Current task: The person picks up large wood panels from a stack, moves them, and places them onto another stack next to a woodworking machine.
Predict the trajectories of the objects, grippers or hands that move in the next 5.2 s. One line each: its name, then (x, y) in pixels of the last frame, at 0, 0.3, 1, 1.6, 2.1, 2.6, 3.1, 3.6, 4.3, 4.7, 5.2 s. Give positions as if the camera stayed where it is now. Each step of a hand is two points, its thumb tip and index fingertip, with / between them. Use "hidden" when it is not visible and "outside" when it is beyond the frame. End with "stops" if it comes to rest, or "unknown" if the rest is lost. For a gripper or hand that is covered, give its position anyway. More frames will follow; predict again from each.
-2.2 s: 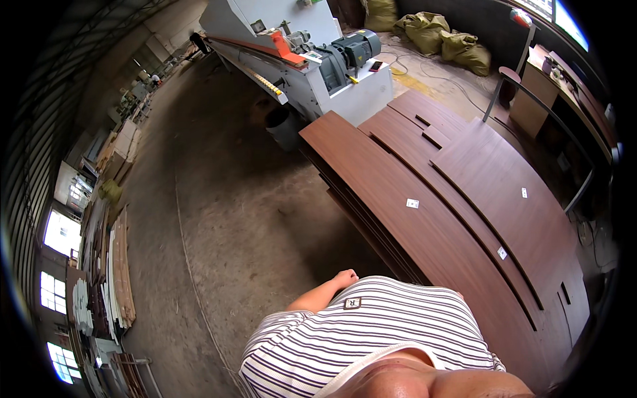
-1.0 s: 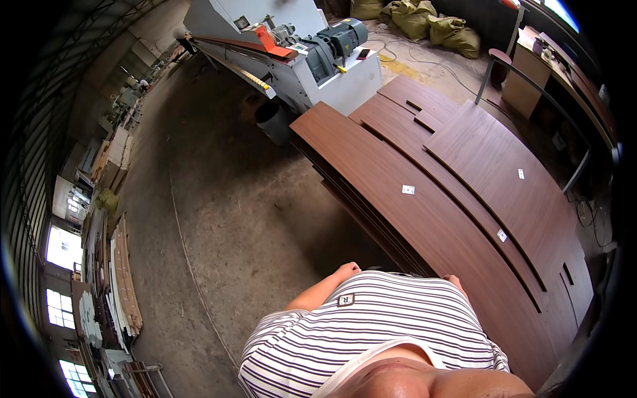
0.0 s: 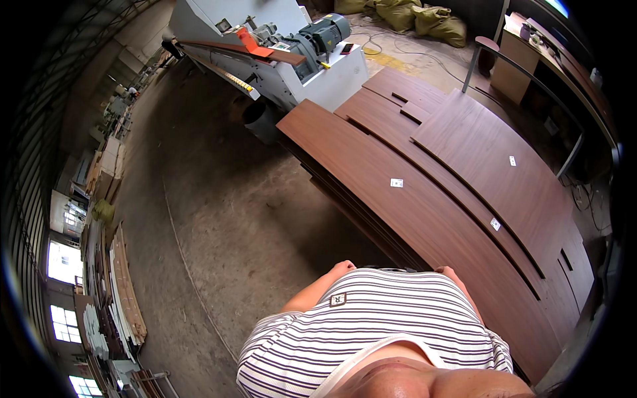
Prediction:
long narrow brown wood panel: (261, 52) (261, 52) (261, 52) (261, 52) (261, 52) (261, 52) (341, 67) (364, 79) (395, 93) (446, 161) (489, 215)
left hand: (356, 269)/(354, 269) (359, 269)/(356, 270) (357, 270)/(355, 270) (369, 271)/(365, 271) (358, 264)/(356, 265) (344, 266)/(340, 266) (345, 267)/(342, 267) (345, 268)/(342, 267) (350, 234)/(353, 236) (404, 146)/(410, 149) (450, 211)/(451, 218)
right hand: (433, 276)/(434, 274) (436, 275)/(437, 274) (435, 272)/(436, 271) (448, 256)/(448, 257) (440, 191)/(437, 196) (429, 134)/(425, 137) (467, 154)/(460, 155) (467, 158)/(464, 158) (499, 185)/(495, 182) (521, 286)/(518, 283) (527, 319)/(524, 316)

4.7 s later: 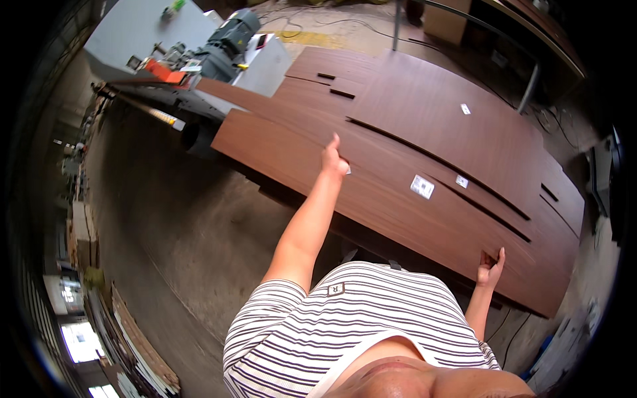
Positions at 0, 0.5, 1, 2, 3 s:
long narrow brown wood panel: (373, 162) (441, 201) (459, 187) (396, 150) (396, 150)
left hand: (335, 137)/(344, 136) (407, 186)/(411, 192) (361, 231)/(361, 234) (322, 261)/(321, 261) (324, 258)/(324, 260)
right hand: (504, 249)/(500, 245) (518, 277)/(516, 273) (505, 221)/(499, 222) (432, 226)/(432, 227) (422, 237)/(423, 235)

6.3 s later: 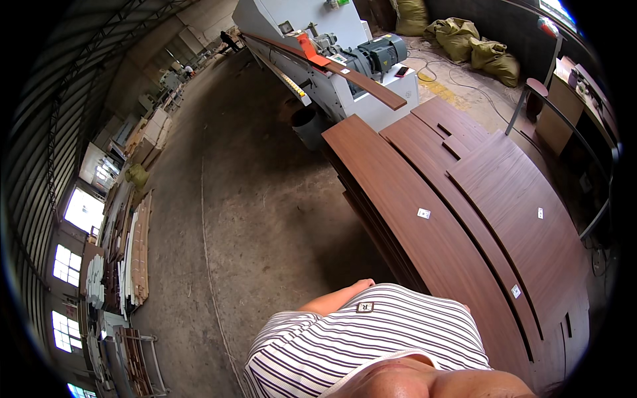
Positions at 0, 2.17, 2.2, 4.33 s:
long narrow brown wood panel: (333, 67) (399, 106) (401, 107) (483, 295)
left hand: (376, 290)/(374, 290) (362, 260)/(360, 261) (361, 260)/(360, 261) (469, 265)/(469, 271)
right hand: (450, 309)/(453, 309) (492, 193)/(487, 194) (492, 192)/(487, 193) outside/(497, 397)

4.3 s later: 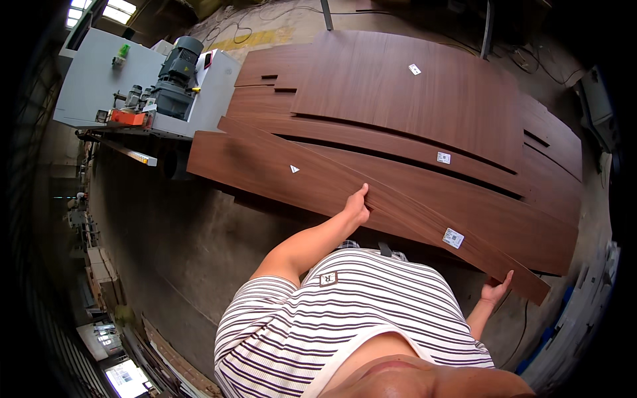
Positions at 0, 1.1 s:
long narrow brown wood panel: (393, 206) (425, 107)
left hand: (365, 183)/(371, 185) (349, 224)/(350, 226)
right hand: (513, 272)/(509, 264) (515, 169)/(509, 166)

